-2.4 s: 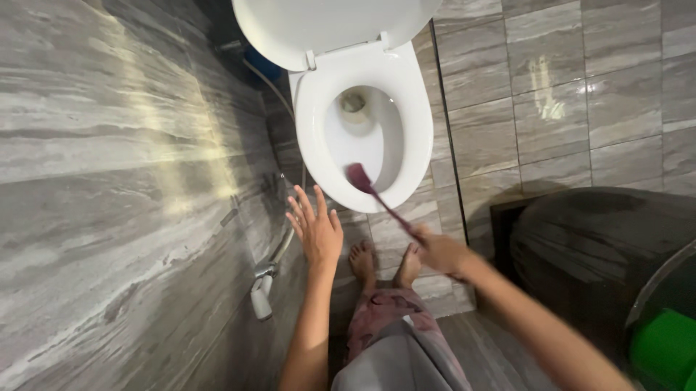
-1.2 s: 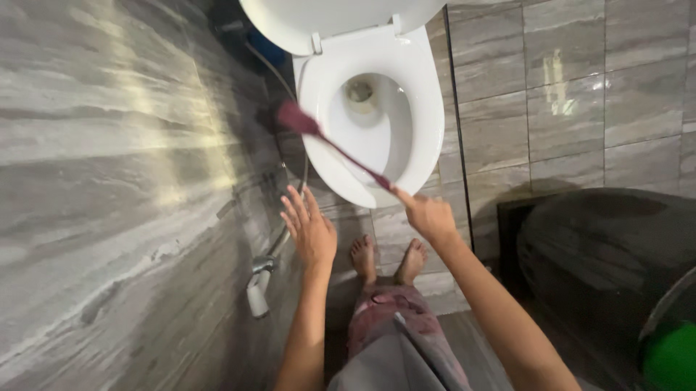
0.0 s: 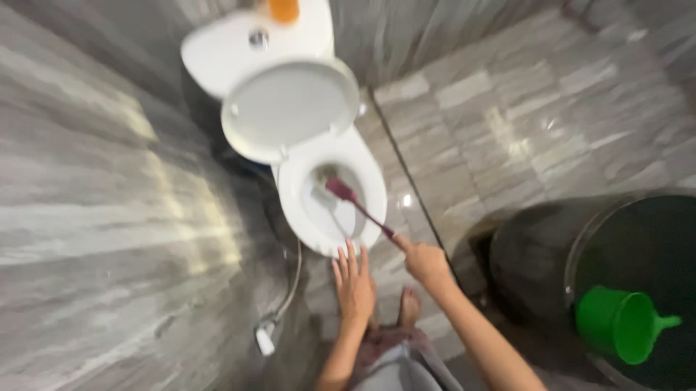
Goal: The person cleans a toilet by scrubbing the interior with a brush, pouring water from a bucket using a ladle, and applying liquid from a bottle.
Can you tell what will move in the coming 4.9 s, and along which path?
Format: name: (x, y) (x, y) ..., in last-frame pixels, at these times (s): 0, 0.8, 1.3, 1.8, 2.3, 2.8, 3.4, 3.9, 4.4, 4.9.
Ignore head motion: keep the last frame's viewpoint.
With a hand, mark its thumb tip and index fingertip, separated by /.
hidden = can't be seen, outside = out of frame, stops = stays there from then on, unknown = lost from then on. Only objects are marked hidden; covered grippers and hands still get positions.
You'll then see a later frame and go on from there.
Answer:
maroon toilet brush: (368, 215) (375, 209) (411, 146) (479, 69) (456, 26) (441, 62) (418, 88) (411, 76) stops
left hand: (368, 277)/(361, 246) (423, 221)/(421, 187) (462, 153)/(455, 134) (468, 76)/(457, 80) (455, 64)/(436, 49) (461, 80)/(438, 74) (431, 99)/(414, 93) (430, 99)/(413, 94) (429, 101)/(409, 98) (491, 129)/(462, 148)
right hand: (411, 252)/(396, 236) (425, 204)/(434, 205) (462, 139)/(463, 134) (477, 53)/(476, 47) (473, 12)/(465, 11) (449, 52)/(441, 49) (421, 83)/(416, 80) (419, 73)/(423, 59) (424, 102)/(411, 90) (470, 110)/(443, 89)

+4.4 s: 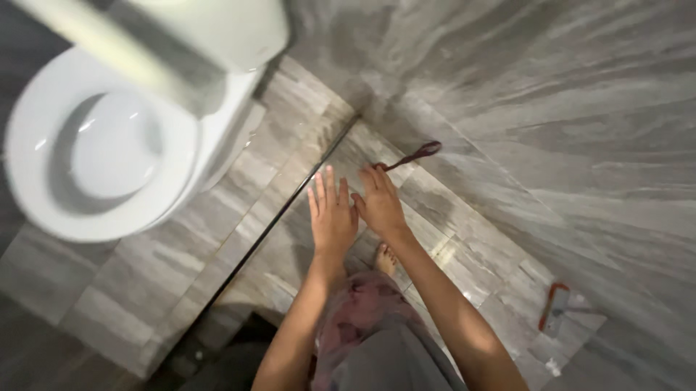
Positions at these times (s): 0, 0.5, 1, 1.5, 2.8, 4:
left hand: (354, 205)/(343, 177) (274, 341)/(215, 317) outside outside outside outside
right hand: (355, 197)/(362, 172) (294, 294)/(303, 240) outside/(246, 381) outside outside (242, 360)/(241, 337)

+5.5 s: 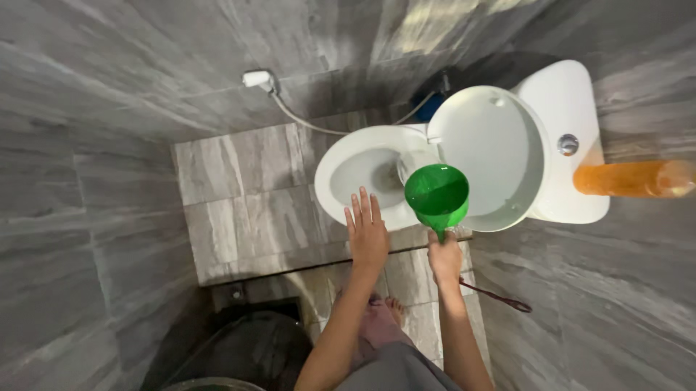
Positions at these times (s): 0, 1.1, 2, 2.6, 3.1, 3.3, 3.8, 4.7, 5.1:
green plastic ladle: (437, 198) (395, 222) (485, 224) outside outside outside outside (351, 284) (445, 225)
left hand: (383, 225)/(371, 196) (351, 258)/(338, 232) (396, 269)/(383, 245) (308, 372)/(276, 368) outside outside outside (342, 305)/(309, 291) (390, 252)/(369, 228)
right hand: (433, 231)/(436, 237) (402, 252)/(412, 247) (462, 259)/(470, 255) (333, 372)/(340, 363) outside outside outside (373, 282)/(378, 290) (439, 240)/(436, 248)

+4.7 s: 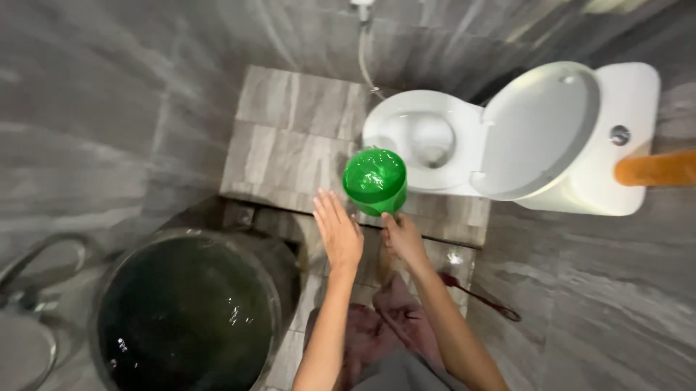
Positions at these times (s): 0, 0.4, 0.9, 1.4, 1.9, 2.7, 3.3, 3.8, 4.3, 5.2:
green plastic ladle: (376, 182) (478, 168) (480, 158) (451, 137) (508, 127) (216, 283) (202, 329) (190, 346) (190, 346) hidden
left hand: (353, 219)/(330, 193) (414, 190)/(404, 160) (409, 191)/(404, 159) (384, 196)/(372, 162) (398, 200)/(392, 164) (270, 306)/(235, 295) (247, 344)/(217, 335) (328, 269)/(319, 243) (373, 201)/(367, 182) (358, 163)/(353, 150)
right hand: (386, 215)/(387, 226) (459, 205)/(453, 211) (456, 195)/(458, 200) (441, 182)/(442, 188) (479, 196)/(490, 190) (276, 295)/(278, 275) (267, 320)/(265, 301) (339, 251)/(340, 236) (385, 193)/(385, 183) (368, 166)/(371, 156)

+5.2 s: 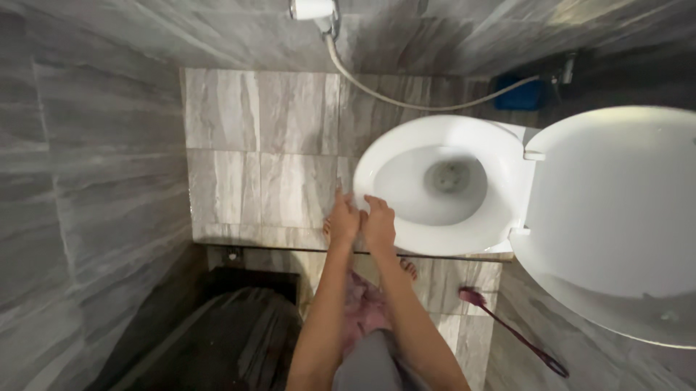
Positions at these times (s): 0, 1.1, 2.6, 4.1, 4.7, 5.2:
bottle of orange liquid with yellow cap: outside outside outside outside (611, 283) (490, 224)
white toilet seat: (438, 185) (459, 197) (658, 222) (662, 229) stops
left hand: (351, 205)/(342, 185) (375, 209)/(372, 195) outside/(682, 240) outside (546, 286)/(596, 225) (448, 213)/(449, 173)
right hand: (364, 214)/(367, 197) (388, 237)/(398, 225) (653, 292)/outside outside (577, 293)/(628, 270) (477, 219)/(501, 222)

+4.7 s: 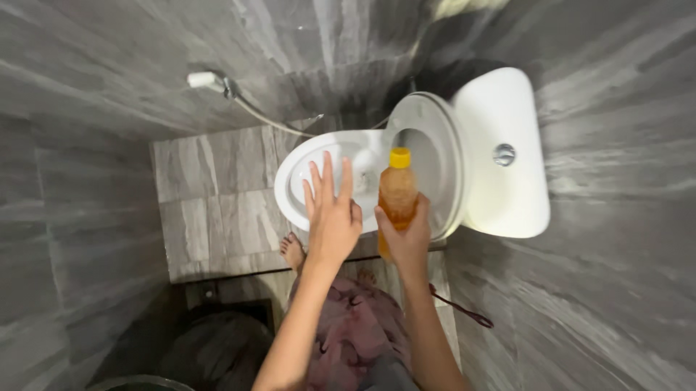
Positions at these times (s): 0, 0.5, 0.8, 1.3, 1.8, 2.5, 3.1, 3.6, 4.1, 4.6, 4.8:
bottle of orange liquid with yellow cap: (398, 200) (377, 203) (368, 198) (323, 221) (386, 253) (400, 199) (425, 233) (548, 227) (531, 200) stops
left hand: (349, 205)/(346, 157) (327, 194)/(317, 165) (319, 198)/(309, 172) (292, 217)/(278, 194) (347, 237)/(338, 212) (354, 235)/(349, 209) (365, 243)/(364, 214) (477, 250)/(490, 212) (479, 228)/(486, 196) (473, 254)/(476, 224) (455, 288)/(459, 259)
right hand: (378, 210)/(409, 191) (366, 201)/(389, 202) (357, 201)/(380, 198) (319, 237)/(339, 226) (376, 254)/(396, 250) (392, 199)/(411, 194) (409, 236)/(445, 225) (516, 224)/(568, 224) (502, 196)/(546, 197) (478, 230)/(538, 234) (461, 271)/(489, 264)

